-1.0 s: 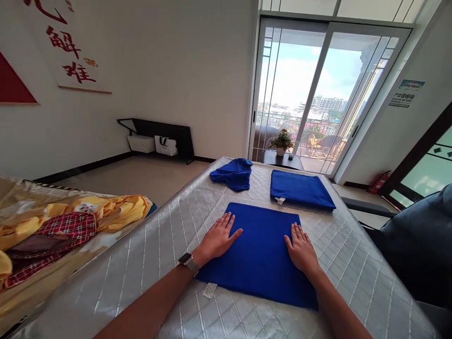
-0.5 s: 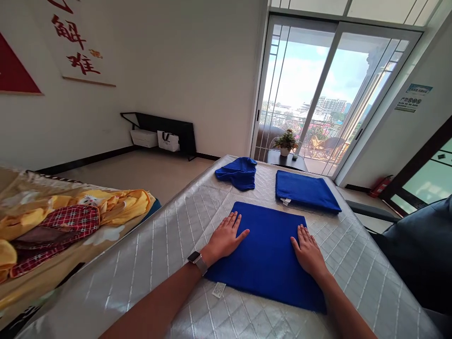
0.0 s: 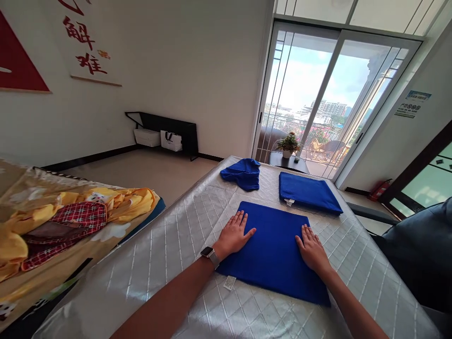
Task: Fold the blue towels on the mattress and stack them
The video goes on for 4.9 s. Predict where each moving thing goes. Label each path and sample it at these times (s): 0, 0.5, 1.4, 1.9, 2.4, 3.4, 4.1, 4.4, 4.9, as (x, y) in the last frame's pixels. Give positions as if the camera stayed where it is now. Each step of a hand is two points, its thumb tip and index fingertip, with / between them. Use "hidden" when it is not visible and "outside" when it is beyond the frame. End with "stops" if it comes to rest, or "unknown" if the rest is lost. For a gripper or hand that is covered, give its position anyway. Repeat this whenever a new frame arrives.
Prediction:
left hand: (255, 229)/(247, 215) (255, 229)/(247, 214) (314, 259)/(307, 238) (254, 244)/(250, 225) unknown
right hand: (297, 239)/(303, 228) (297, 248)/(304, 236) (300, 251)/(300, 237) (298, 248)/(303, 236) (300, 250)/(305, 237) (302, 275)/(307, 257) (302, 276)/(306, 257) (302, 278)/(306, 258) (297, 240)/(304, 229)

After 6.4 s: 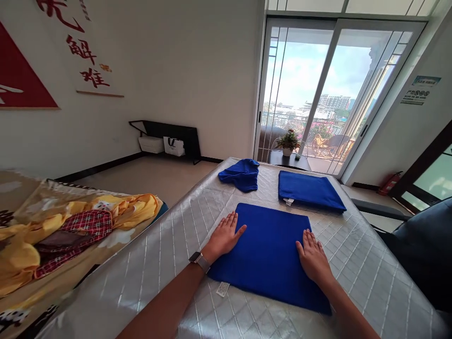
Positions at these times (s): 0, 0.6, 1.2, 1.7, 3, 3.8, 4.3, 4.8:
left hand: (245, 228)/(239, 214) (245, 228)/(237, 214) (263, 222)/(255, 210) (294, 225)/(290, 214) (253, 213)/(246, 204) stops

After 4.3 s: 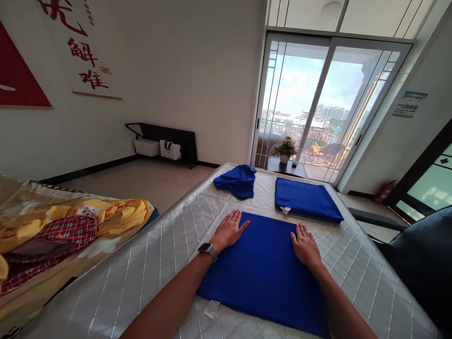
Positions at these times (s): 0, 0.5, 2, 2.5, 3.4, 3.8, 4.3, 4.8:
left hand: (249, 223)/(242, 212) (249, 222)/(241, 212) (249, 223)/(242, 212) (249, 223)/(242, 212) (303, 241)/(298, 227) (256, 228)/(250, 216) (250, 226)/(242, 214) (248, 225)/(240, 213)

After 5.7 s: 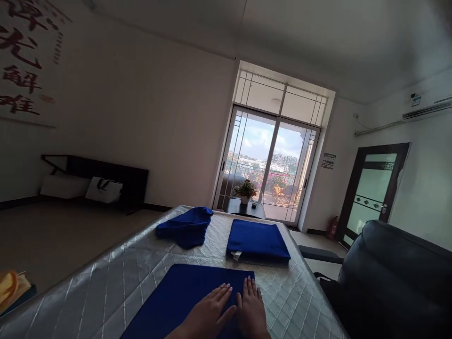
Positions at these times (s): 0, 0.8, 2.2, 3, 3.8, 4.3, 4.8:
left hand: (234, 307)/(236, 288) (200, 306)/(203, 283) (180, 300)/(177, 281) (242, 332)/(244, 303) (173, 325)/(172, 297) unknown
right hand: (242, 295)/(244, 280) (242, 294)/(246, 280) (240, 313)/(248, 295) (241, 315)/(244, 295) (240, 316)/(248, 298) (241, 323)/(250, 304) (238, 338)/(247, 315)

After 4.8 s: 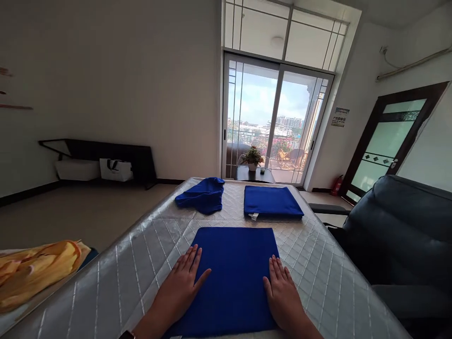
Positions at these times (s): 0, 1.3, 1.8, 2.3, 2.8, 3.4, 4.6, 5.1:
left hand: (210, 272)/(204, 248) (190, 300)/(191, 274) (192, 300)/(189, 274) (270, 318)/(271, 280) (200, 313)/(202, 279) (187, 320)/(187, 285) (263, 266)/(259, 247) (205, 257)/(200, 243)
right hand: (265, 276)/(269, 260) (265, 281)/(269, 261) (268, 303)/(272, 281) (268, 302)/(269, 283) (267, 306)/(270, 282) (269, 292)/(271, 268) (265, 262)/(267, 247) (265, 262)/(268, 248)

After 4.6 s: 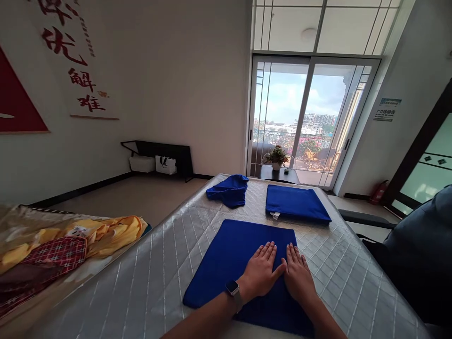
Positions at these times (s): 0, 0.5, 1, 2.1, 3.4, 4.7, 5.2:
left hand: (282, 265)/(278, 246) (228, 245)/(224, 232) (229, 246)/(224, 233) (258, 240)/(254, 228) (235, 233)/(229, 223) (235, 231)/(231, 220) (289, 263)/(287, 246)
right hand: (284, 261)/(286, 247) (284, 262)/(288, 248) (286, 255)/(289, 245) (283, 238)/(286, 228) (283, 239)/(286, 229) (282, 252)/(288, 240) (286, 257)/(285, 242)

